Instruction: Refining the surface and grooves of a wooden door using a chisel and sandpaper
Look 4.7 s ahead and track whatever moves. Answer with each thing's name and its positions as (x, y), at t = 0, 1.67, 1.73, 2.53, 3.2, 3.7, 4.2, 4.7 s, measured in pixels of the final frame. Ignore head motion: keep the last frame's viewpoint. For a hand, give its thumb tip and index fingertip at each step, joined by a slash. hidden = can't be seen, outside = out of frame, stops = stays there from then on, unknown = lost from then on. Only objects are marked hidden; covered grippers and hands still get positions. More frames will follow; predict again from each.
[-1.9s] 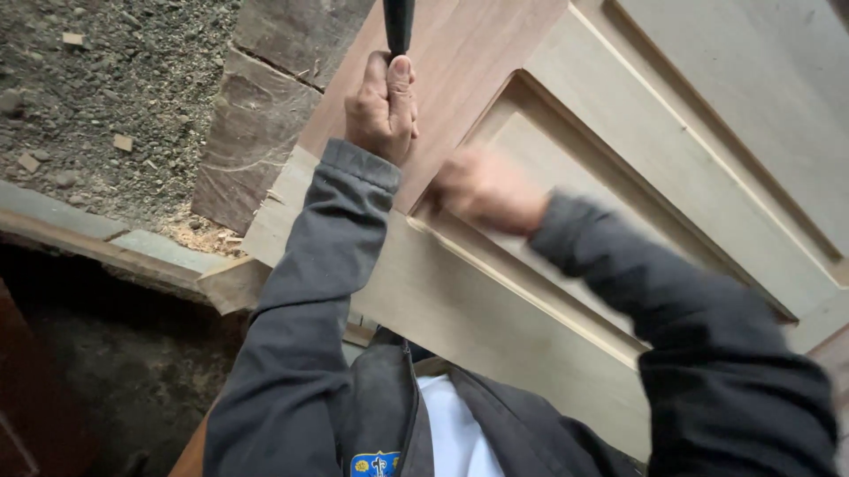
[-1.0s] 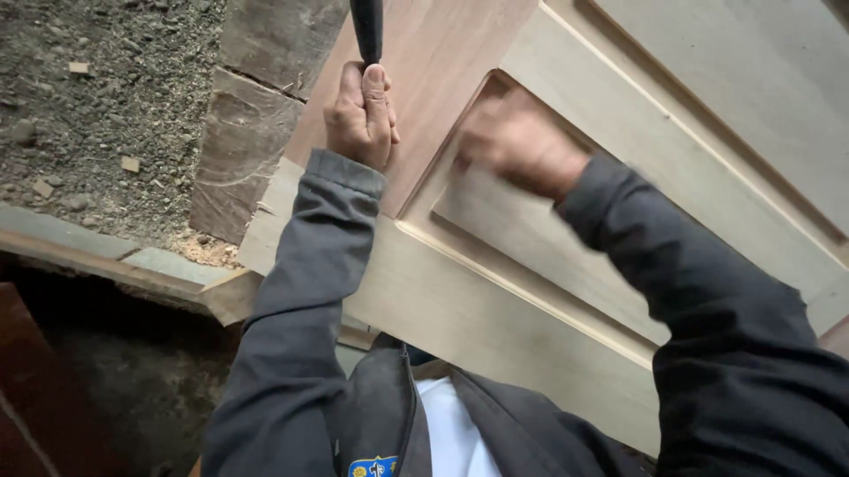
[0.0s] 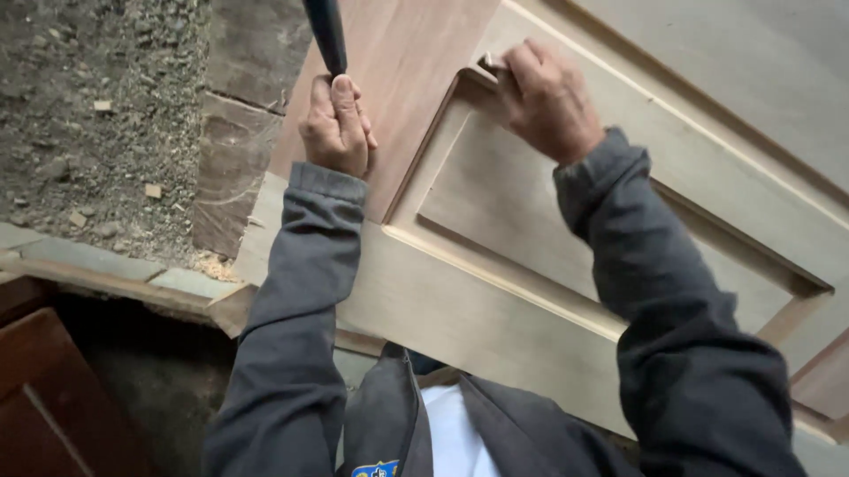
chisel with dark blue handle: (333, 53) (332, 56) (336, 56) (333, 55) (355, 38) (561, 221) (823, 412) outside
folded dark red sandpaper: (492, 64) hidden (513, 29) (496, 114) (544, 207) (749, 314) stops
left hand: (335, 83)/(353, 100) (335, 78)/(353, 98) (337, 81)/(355, 99) (337, 82)/(357, 95) (368, 80)/(385, 106) (545, 250)/(533, 270) (733, 323)/(748, 293) (816, 287)/outside

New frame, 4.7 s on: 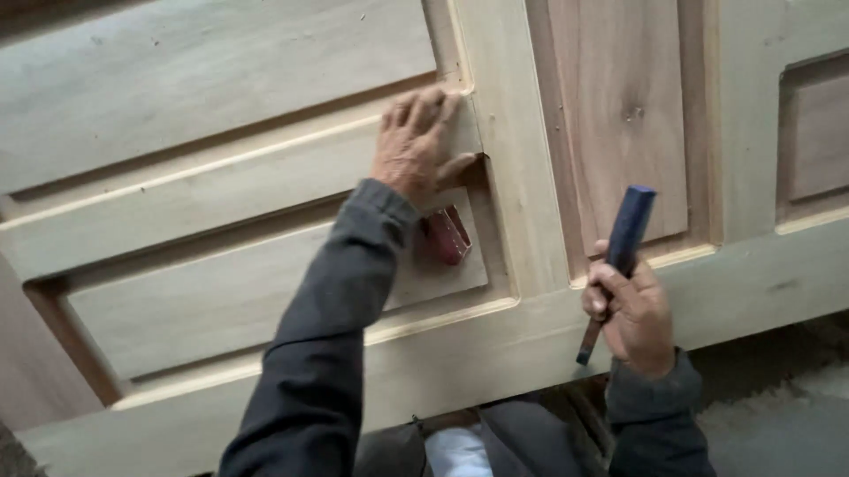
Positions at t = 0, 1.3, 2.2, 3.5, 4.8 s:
chisel with dark blue handle: (616, 265) (689, 243) (687, 255) (665, 249) (665, 249)
left hand: (473, 163)/(455, 93) (532, 341)/(503, 299) (484, 350)/(456, 316) (444, 234)/(426, 214) (466, 296)/(468, 291)
right hand: (604, 266)/(598, 247) (675, 252)/(671, 237) (722, 253)/(691, 239) (665, 258)/(639, 252) (636, 291)/(665, 272)

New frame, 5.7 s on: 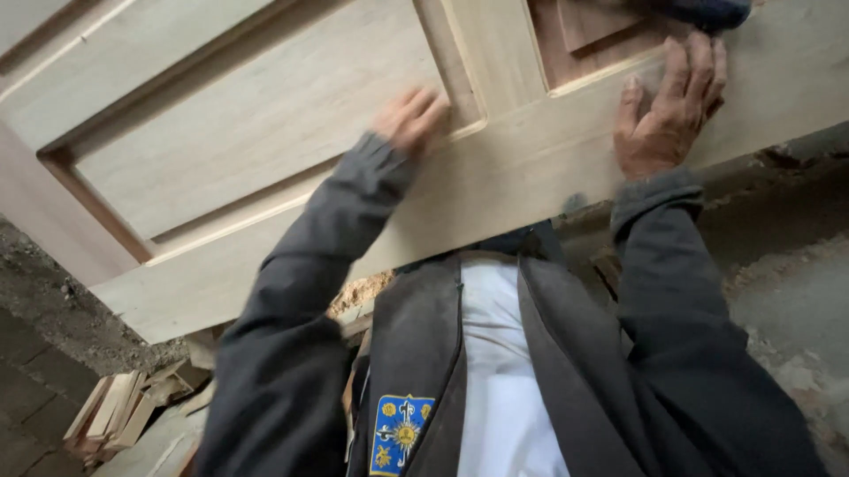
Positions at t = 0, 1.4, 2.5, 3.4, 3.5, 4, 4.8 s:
folded dark red sandpaper: hidden (473, 110) (473, 118) (456, 110) (454, 109) hidden hidden
left hand: (436, 118)/(437, 108) (475, 108)/(475, 106) (470, 112)/(463, 115) (424, 120)/(423, 117) (455, 108)/(444, 107) (441, 104)/(426, 110) (439, 103)/(424, 110)

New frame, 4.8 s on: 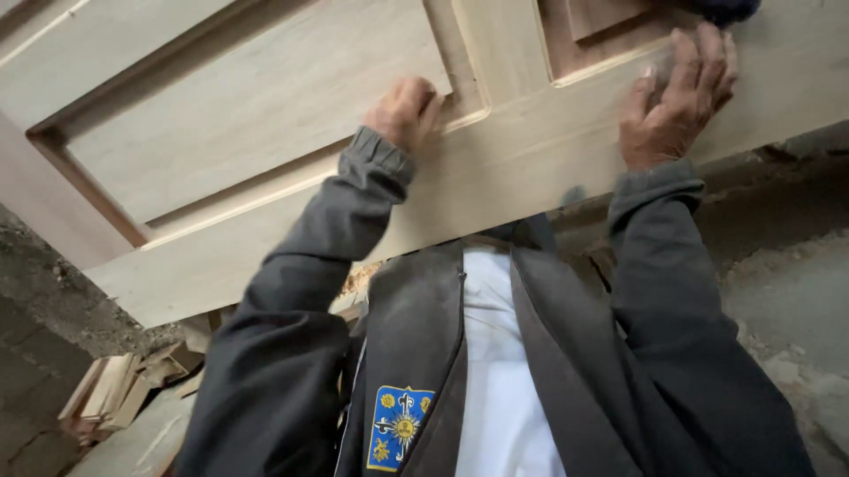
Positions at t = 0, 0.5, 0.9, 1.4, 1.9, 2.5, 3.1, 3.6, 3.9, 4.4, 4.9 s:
chisel with dark blue handle: (716, 7) (716, 7) (716, 7) (716, 7) (716, 7) outside (570, 128) (604, 94) (613, 80) (620, 78) (620, 74)
folded dark red sandpaper: hidden hidden (468, 58) (476, 113) (513, 178) (442, 173) (404, 154) (400, 171) (409, 172) (425, 124) (450, 124)
left hand: (442, 95)/(426, 102) (450, 7)/outside (466, 58)/(464, 65) (472, 117)/(466, 118) (517, 178)/(508, 172) (455, 170)/(451, 167) (426, 151)/(422, 128) (469, 157)/(461, 130) (410, 177)/(397, 169) (434, 129)/(434, 121) (458, 127)/(453, 110)
right hand: (651, 66)/(676, 32) (644, 73)/(670, 38) (649, 67)/(674, 34) (656, 72)/(675, 35) (649, 37)/(663, 0) outside (578, 148)/(567, 114) (611, 116)/(607, 85) (619, 98)/(618, 75) stops

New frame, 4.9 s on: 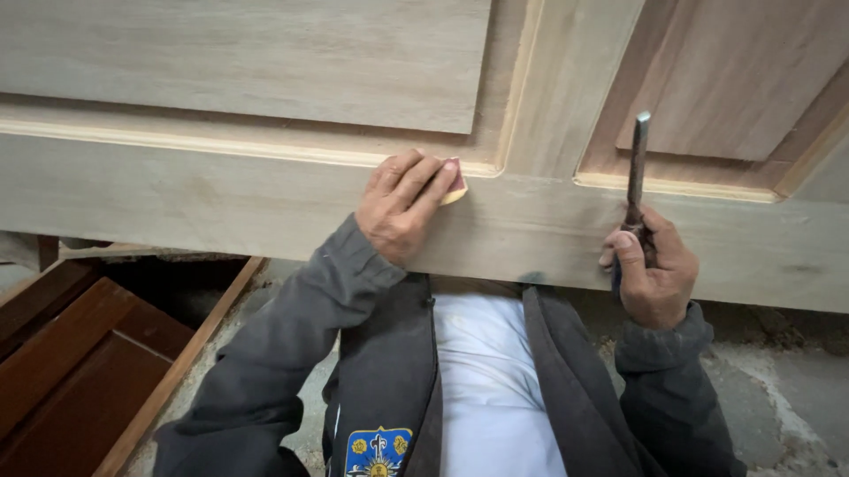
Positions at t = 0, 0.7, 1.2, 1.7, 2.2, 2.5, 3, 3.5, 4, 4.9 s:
folded dark red sandpaper: (448, 182) (464, 190) (439, 158) (430, 153) (426, 157) (477, 163) (424, 158) (386, 154) (361, 152) (237, 126)
left hand: (455, 189)/(458, 169) (450, 209)/(468, 183) (434, 175)/(445, 165) (429, 164)/(426, 154) (433, 158)/(426, 163) (463, 157)/(462, 163) (420, 159)/(427, 153) (383, 154)/(372, 152) (355, 149)/(351, 151) (243, 121)/(237, 128)

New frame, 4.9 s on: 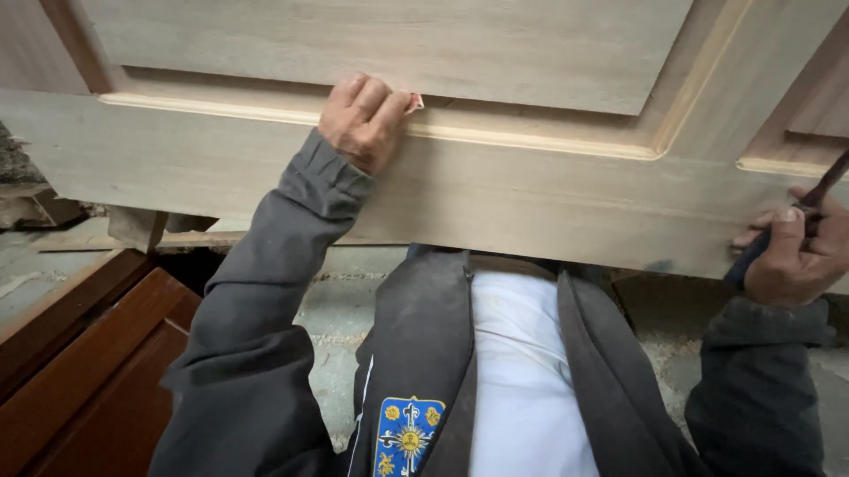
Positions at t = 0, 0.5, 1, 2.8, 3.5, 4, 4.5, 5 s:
chisel with dark blue handle: (811, 199) (819, 199) (819, 199) (764, 233) (758, 241) (727, 227) (293, 71) outside
folded dark red sandpaper: (410, 102) (436, 108) hidden hidden (141, 104) (77, 114) (101, 114) (66, 122)
left hand: (418, 97)/(410, 104) (433, 101)/(437, 107) (497, 121)/(512, 118) (278, 100)/(270, 97) (134, 119)/(131, 96) (93, 92)/(76, 102) (104, 92)/(66, 100) (74, 121)/(55, 114)
right hand: (795, 209)/(793, 191) (794, 212)/(798, 192) (797, 213)/(802, 190) (784, 210)/(783, 193) (782, 211)/(775, 202) (755, 167)/(735, 176) (331, 111)/(272, 35) outside

